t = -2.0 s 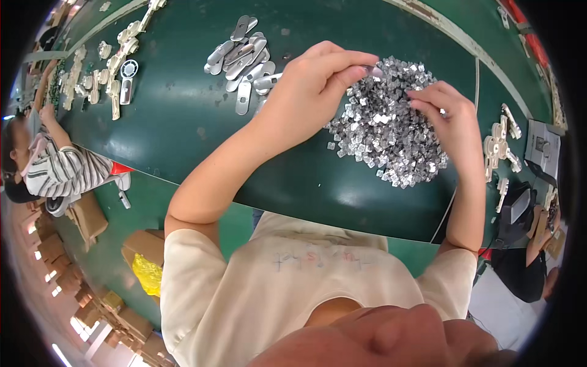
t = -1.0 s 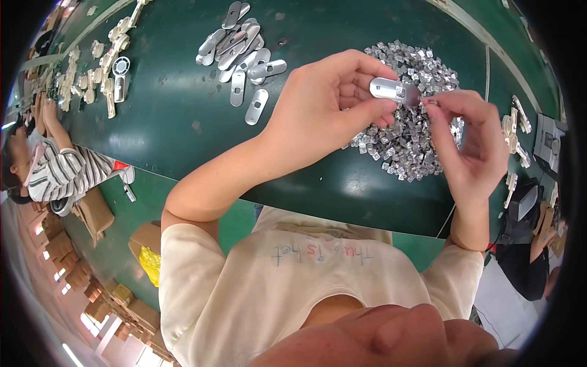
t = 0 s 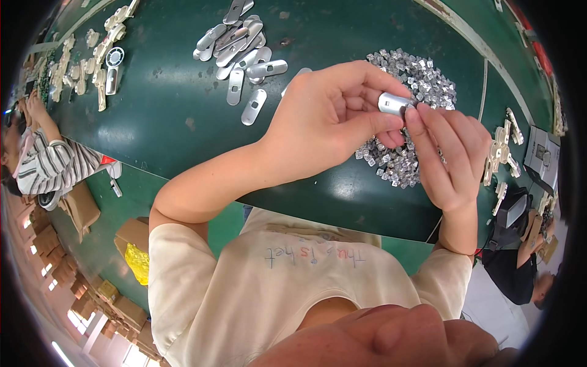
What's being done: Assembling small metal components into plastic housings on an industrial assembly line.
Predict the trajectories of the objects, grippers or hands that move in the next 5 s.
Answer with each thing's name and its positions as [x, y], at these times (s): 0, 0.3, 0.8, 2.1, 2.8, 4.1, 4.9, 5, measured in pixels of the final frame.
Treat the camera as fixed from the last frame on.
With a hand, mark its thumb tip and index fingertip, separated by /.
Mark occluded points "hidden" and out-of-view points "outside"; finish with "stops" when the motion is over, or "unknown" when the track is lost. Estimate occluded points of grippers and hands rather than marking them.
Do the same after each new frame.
oval metal plate: [395, 105] [397, 105] [377, 73] [395, 89] [413, 74] hidden hidden hidden
oval metal plate: hidden hidden hidden hidden hidden hidden [315, 78] [302, 80]
cream plastic housing: hidden hidden hidden [482, 111] [504, 112] [434, 104] hidden hidden
left hand: [391, 120]/[403, 93] [394, 123]/[406, 96] [375, 87]/[374, 64] [387, 99]/[394, 73] [398, 88]/[408, 56] [398, 83]/[398, 58] [308, 93]/[301, 77] [297, 91]/[288, 75]
right hand: [416, 133]/[414, 113] [417, 135]/[417, 115] [434, 50]/[449, 26] [486, 90]/[486, 77] [490, 123]/[498, 93] [416, 118]/[444, 92] outside [408, 25]/[414, 11]

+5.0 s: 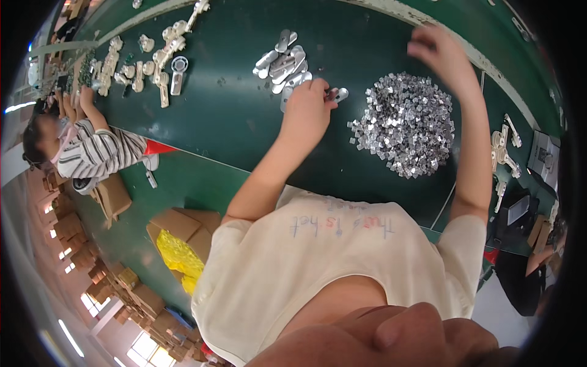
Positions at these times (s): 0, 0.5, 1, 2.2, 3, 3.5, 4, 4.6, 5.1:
oval metal plate: [338, 95] [368, 103] [390, 110] [421, 125] [384, 86] [384, 81] [380, 81] hidden hidden
cream plastic housing: hidden hidden hidden hidden outside outside outside [423, 118] [422, 117]
left hand: [334, 103]/[328, 90] [365, 111]/[367, 82] [390, 120]/[392, 83] [407, 135]/[418, 113] [380, 93]/[381, 76] [381, 91]/[381, 73] [377, 91]/[377, 74] [396, 123]/[409, 96] [400, 128]/[411, 98]
right hand: [420, 52]/[425, 39] [424, 107]/[422, 95] [437, 141]/[428, 113] [428, 135]/[434, 117] outside outside [452, 9]/outside [435, 134]/[437, 107] [434, 137]/[434, 107]

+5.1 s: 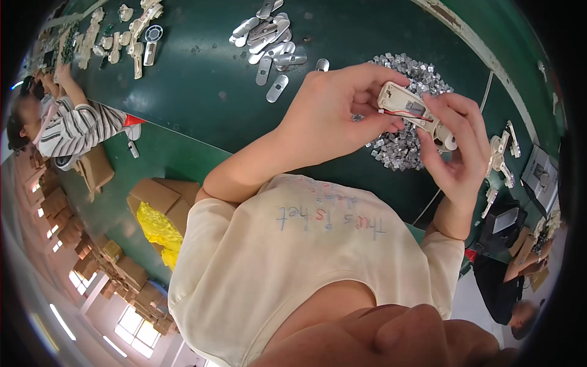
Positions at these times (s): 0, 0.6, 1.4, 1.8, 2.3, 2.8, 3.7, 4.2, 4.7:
oval metal plate: [322, 67] [322, 67] [322, 67] [360, 67] [390, 81] [412, 107] [418, 111] [425, 112] [382, 57]
cream plastic housing: [415, 111] [416, 108] outside hidden hidden hidden hidden hidden hidden
left hand: [386, 117]/[402, 84] [386, 90]/[388, 75] [329, 79]/[315, 65] [356, 83]/[352, 68] [379, 92]/[378, 68] [396, 109]/[402, 87] [408, 112]/[416, 98] [408, 121]/[417, 94] [376, 71]/[377, 48]
right hand: [426, 132]/[430, 98] [406, 115]/[423, 99] outside [402, 86]/[403, 80] [426, 121]/[425, 94] [435, 122]/[432, 107] [427, 122]/[430, 108] [437, 122]/[441, 103] [482, 16]/[497, 14]

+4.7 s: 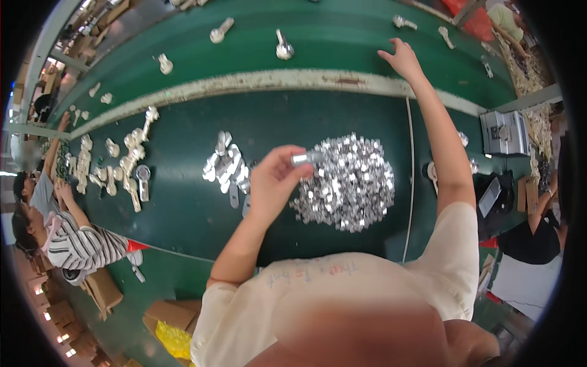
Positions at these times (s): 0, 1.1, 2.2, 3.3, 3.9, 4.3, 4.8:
oval metal plate: hidden hidden hidden [296, 143] [321, 174] [327, 182] [327, 196]
cream plastic housing: hidden [353, 189] [340, 189] hidden hidden hidden hidden
small square metal button: hidden hidden hidden hidden [346, 214] [343, 187] hidden
left hand: [310, 169]/[305, 151] [326, 197]/[333, 172] [321, 185]/[318, 178] [287, 149]/[291, 139] [321, 182]/[322, 165] [324, 194]/[325, 176] [325, 205]/[330, 187]
right hand: [383, 55]/[393, 41] [350, 200]/[364, 176] [338, 194]/[343, 184] [348, 166]/[349, 160] [348, 219]/[347, 191] [349, 196]/[347, 188] [342, 206]/[339, 201]

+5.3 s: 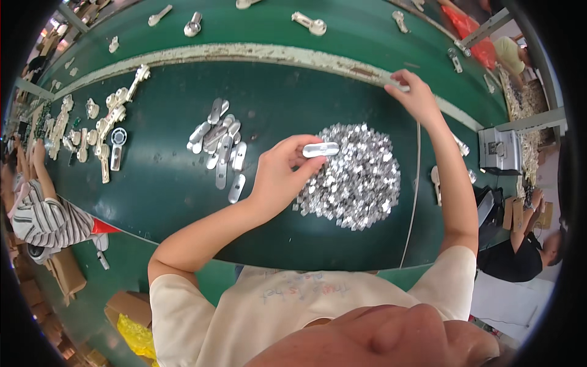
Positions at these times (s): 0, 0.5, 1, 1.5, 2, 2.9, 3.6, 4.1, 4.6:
oval metal plate: [320, 150] [294, 134] [316, 146] [333, 165] hidden hidden hidden hidden hidden
cream plastic housing: [400, 21] [395, 28] [360, 55] [351, 167] [325, 187] [345, 192] hidden hidden hidden
left hand: [320, 162]/[318, 144] [298, 143]/[292, 125] [310, 156]/[313, 138] [323, 178]/[326, 157] [331, 201]/[335, 177] [327, 172]/[319, 165] [292, 137]/[275, 110] [312, 142]/[303, 118] [304, 149]/[294, 122]
right hand: [388, 85]/[395, 73] [370, 35]/[383, 35] [367, 59]/[373, 48] [373, 178]/[373, 148] [352, 199]/[354, 175] [340, 177]/[350, 167] [384, 12]/outside unknown

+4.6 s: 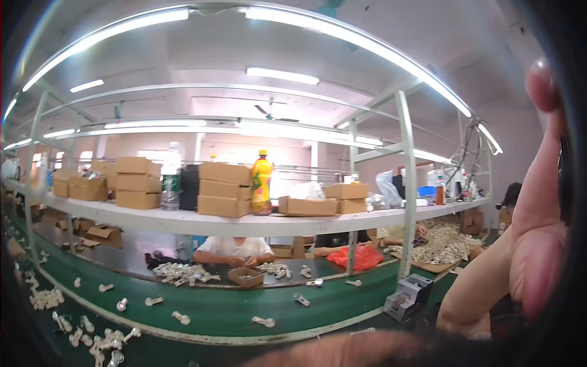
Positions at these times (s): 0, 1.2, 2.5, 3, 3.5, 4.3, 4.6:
left hand: outside/[239, 366] outside outside outside outside outside outside
right hand: [480, 260]/[546, 217] outside outside outside [271, 343]/[273, 335] [286, 330]/[277, 323] [295, 347]/[283, 337]

